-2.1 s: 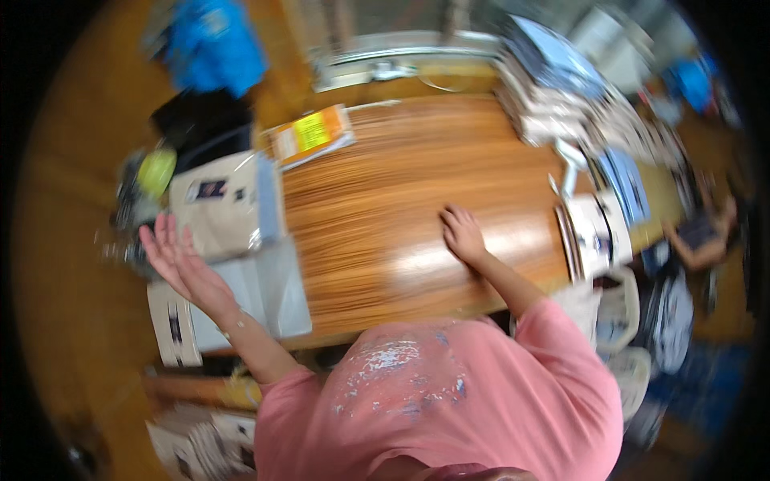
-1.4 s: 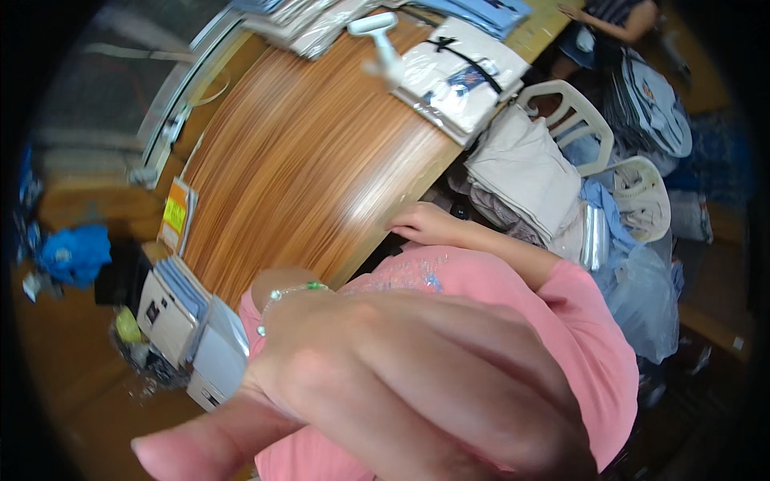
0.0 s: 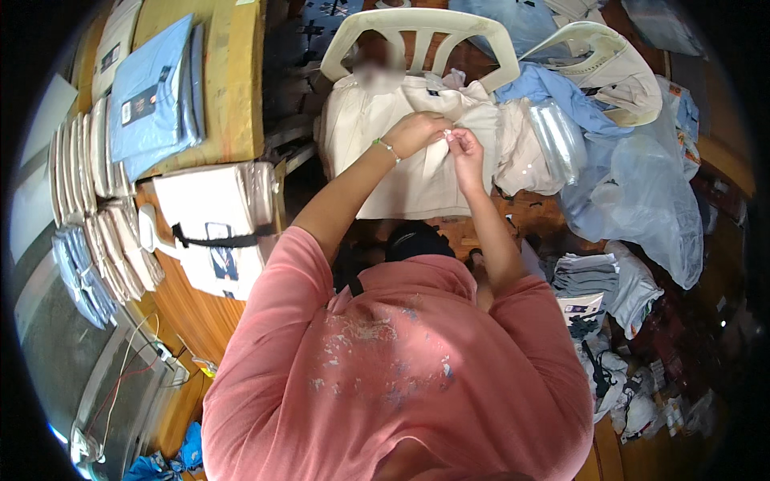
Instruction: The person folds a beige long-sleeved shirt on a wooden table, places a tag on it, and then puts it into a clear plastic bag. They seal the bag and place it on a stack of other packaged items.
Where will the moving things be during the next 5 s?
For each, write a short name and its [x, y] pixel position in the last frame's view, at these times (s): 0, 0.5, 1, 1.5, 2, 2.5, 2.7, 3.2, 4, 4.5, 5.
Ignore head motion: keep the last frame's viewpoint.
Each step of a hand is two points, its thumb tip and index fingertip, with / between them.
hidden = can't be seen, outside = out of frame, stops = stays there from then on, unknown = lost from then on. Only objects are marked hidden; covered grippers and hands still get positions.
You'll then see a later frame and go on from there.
beige long-sleeved shirt: [411, 150] [372, 211] [330, 313] [355, 271] [357, 225] [362, 213] [355, 196] [377, 201] hidden [408, 219] [266, 404]
left hand: [445, 136]/[448, 129] [307, 228]/[295, 226] [272, 322]/[262, 311] [302, 282]/[299, 273] [325, 258]/[324, 244] [333, 261]/[334, 252] [405, 289]/[411, 280] [354, 227]/[342, 208] [268, 143]/[242, 113] [300, 315]/[296, 304] [246, 448]/[244, 450]
right hand: [447, 135]/[448, 133] [404, 213]/[409, 192] [333, 321]/[335, 314] [364, 268]/[366, 257] [389, 241]/[389, 234] [399, 250]/[394, 241] [383, 197]/[366, 188] [442, 216]/[432, 203] [692, 200]/[697, 205] [622, 134]/[617, 127] unknown

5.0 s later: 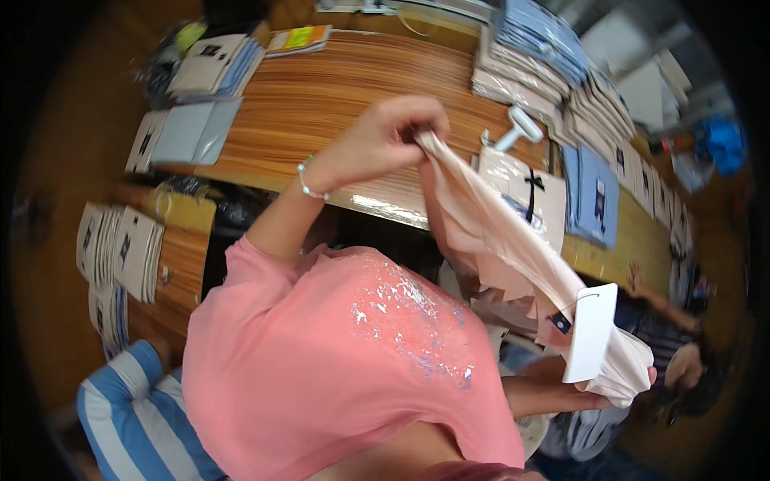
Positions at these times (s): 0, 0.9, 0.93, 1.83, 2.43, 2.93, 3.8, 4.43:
beige long-sleeved shirt: [517, 259] [341, 86] [356, 92] [347, 83] [364, 98] [358, 122] [342, 125] [342, 120]
left hand: [433, 141]/[438, 141] [258, 29]/[252, 25] [259, 40]/[252, 35] [240, 142]/[241, 139] [235, 145]/[246, 150] [222, 166]/[225, 168] [273, 74]/[269, 72] [260, 56]/[260, 58]
right hand: [624, 382]/[633, 372] [274, 152]/[277, 133] [284, 142]/[284, 129] [464, 98]/[464, 98] [461, 153]/[465, 153] [455, 217]/[462, 203] [433, 98]/[435, 88] [449, 75]/[453, 73]

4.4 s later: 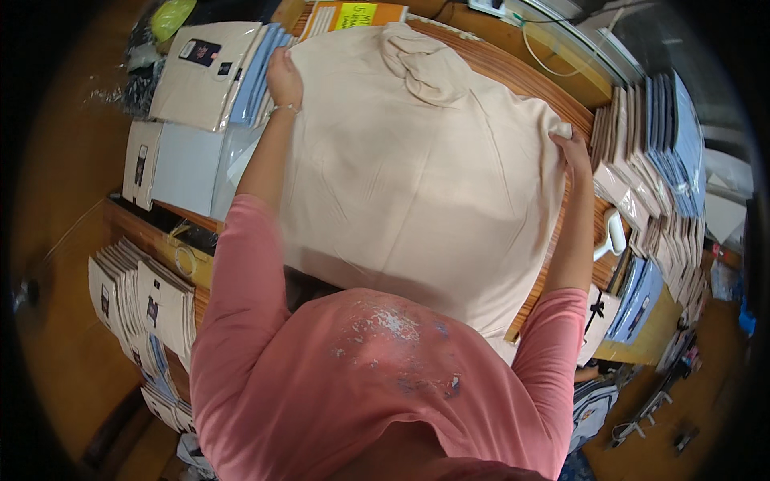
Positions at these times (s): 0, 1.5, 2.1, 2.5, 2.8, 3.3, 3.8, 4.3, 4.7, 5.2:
beige long-sleeved shirt: [415, 180] [412, 196] [392, 205] [392, 205] [414, 182] [408, 187] [408, 187] [408, 187] [424, 195] [421, 211]
thin translucent paper sheet: [188, 168] [188, 168] [178, 177] [300, 193] [379, 216] [330, 161] [324, 167] [331, 182] stops
left hand: [283, 53]/[284, 52] [295, 179]/[289, 155] [193, 190]/[190, 185] [222, 216]/[232, 210] [273, 208]/[265, 209] [283, 207]/[273, 186] [317, 208]/[309, 181] [326, 283]/[328, 286] [327, 249]/[340, 245] [264, 272]/[266, 259]
right hand: [553, 128]/[557, 121] [510, 276]/[537, 260] [438, 250]/[438, 230] [395, 217]/[407, 188] [435, 218]/[440, 201] [388, 162]/[389, 154] [386, 171]/[397, 144] [439, 313]/[444, 313] [498, 328]/[499, 324] [508, 332]/[507, 335]

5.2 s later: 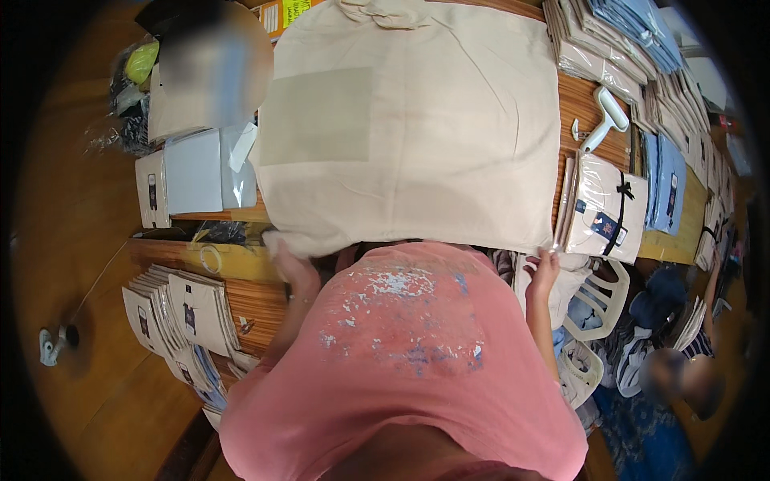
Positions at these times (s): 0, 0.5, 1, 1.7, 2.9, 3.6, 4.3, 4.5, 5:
beige long-sleeved shirt: [409, 132] [407, 96] [417, 89] [406, 127] [406, 134] [424, 123] [427, 155] [429, 161] [402, 151]
left hand: [280, 235]/[282, 226] [359, 108]/[363, 89] [370, 88]/[366, 80] [374, 131]/[371, 117] [291, 183]/[297, 169] [329, 45]/[314, 34] [295, 186]/[287, 177] [305, 198]/[297, 190] [316, 215]/[315, 197]
right hand: [542, 244]/[542, 248] [568, 140]/[565, 136] [556, 117]/[557, 112] [500, 156]/[510, 137] [490, 189]/[480, 183] [537, 65]/[530, 45] [585, 192]/[576, 178] [579, 194]/[570, 181] [370, 104]/[358, 93]

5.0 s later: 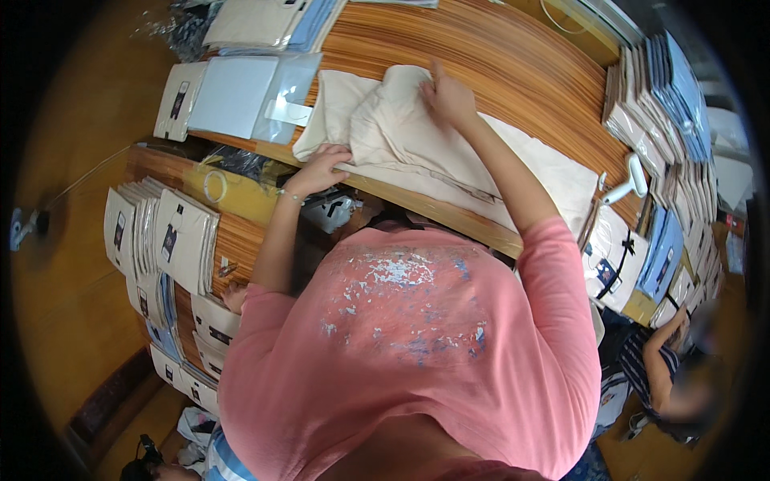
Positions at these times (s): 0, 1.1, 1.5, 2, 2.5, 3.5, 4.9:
beige long-sleeved shirt: [445, 147] [444, 152] [447, 154] [452, 155] [444, 155] [417, 142] [468, 157]
left hand: [345, 176]/[350, 158] [367, 110]/[363, 98] [376, 113]/[372, 87] [382, 126]/[383, 102] [497, 171]/[504, 155] [504, 224]/[507, 182] [407, 115]/[405, 110]
right hand: [438, 92]/[430, 79] [523, 176]/[523, 163] [536, 176]/[538, 166] [565, 219]/[567, 215] [555, 198]/[566, 203] [530, 165]/[509, 151] [496, 95]/[493, 99]

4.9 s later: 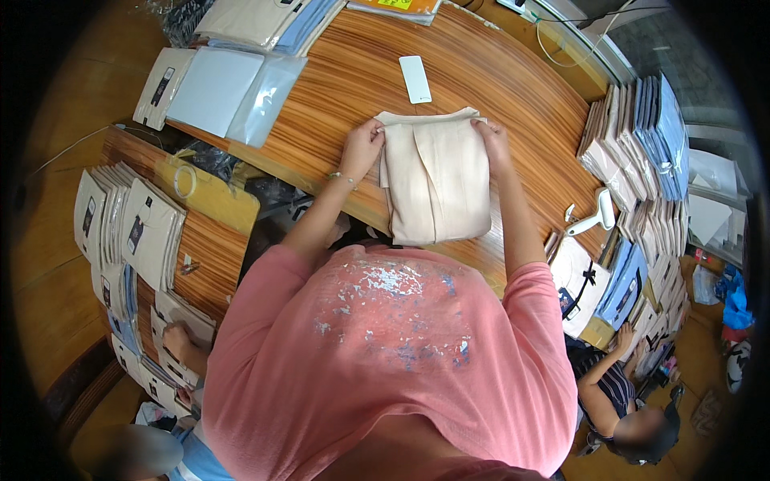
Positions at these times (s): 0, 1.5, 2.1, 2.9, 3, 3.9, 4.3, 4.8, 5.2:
beige long-sleeved shirt: [436, 178] [431, 167] [474, 158] [436, 186] stops
left hand: [380, 131]/[380, 126] [379, 122]/[365, 119] [394, 142]/[405, 132] [374, 218]/[373, 214] [372, 219]/[372, 215] [471, 130]/[464, 134] [457, 135]/[440, 135] [412, 124]/[407, 130] [404, 118]/[408, 119]
right hand: [473, 120]/[469, 123] [460, 117]/[470, 113] [531, 196]/[529, 179] [453, 254]/[457, 252] [453, 255]/[456, 254] [477, 145]/[479, 139] [479, 149]/[478, 146] [494, 171]/[496, 170] [497, 179]/[497, 174]

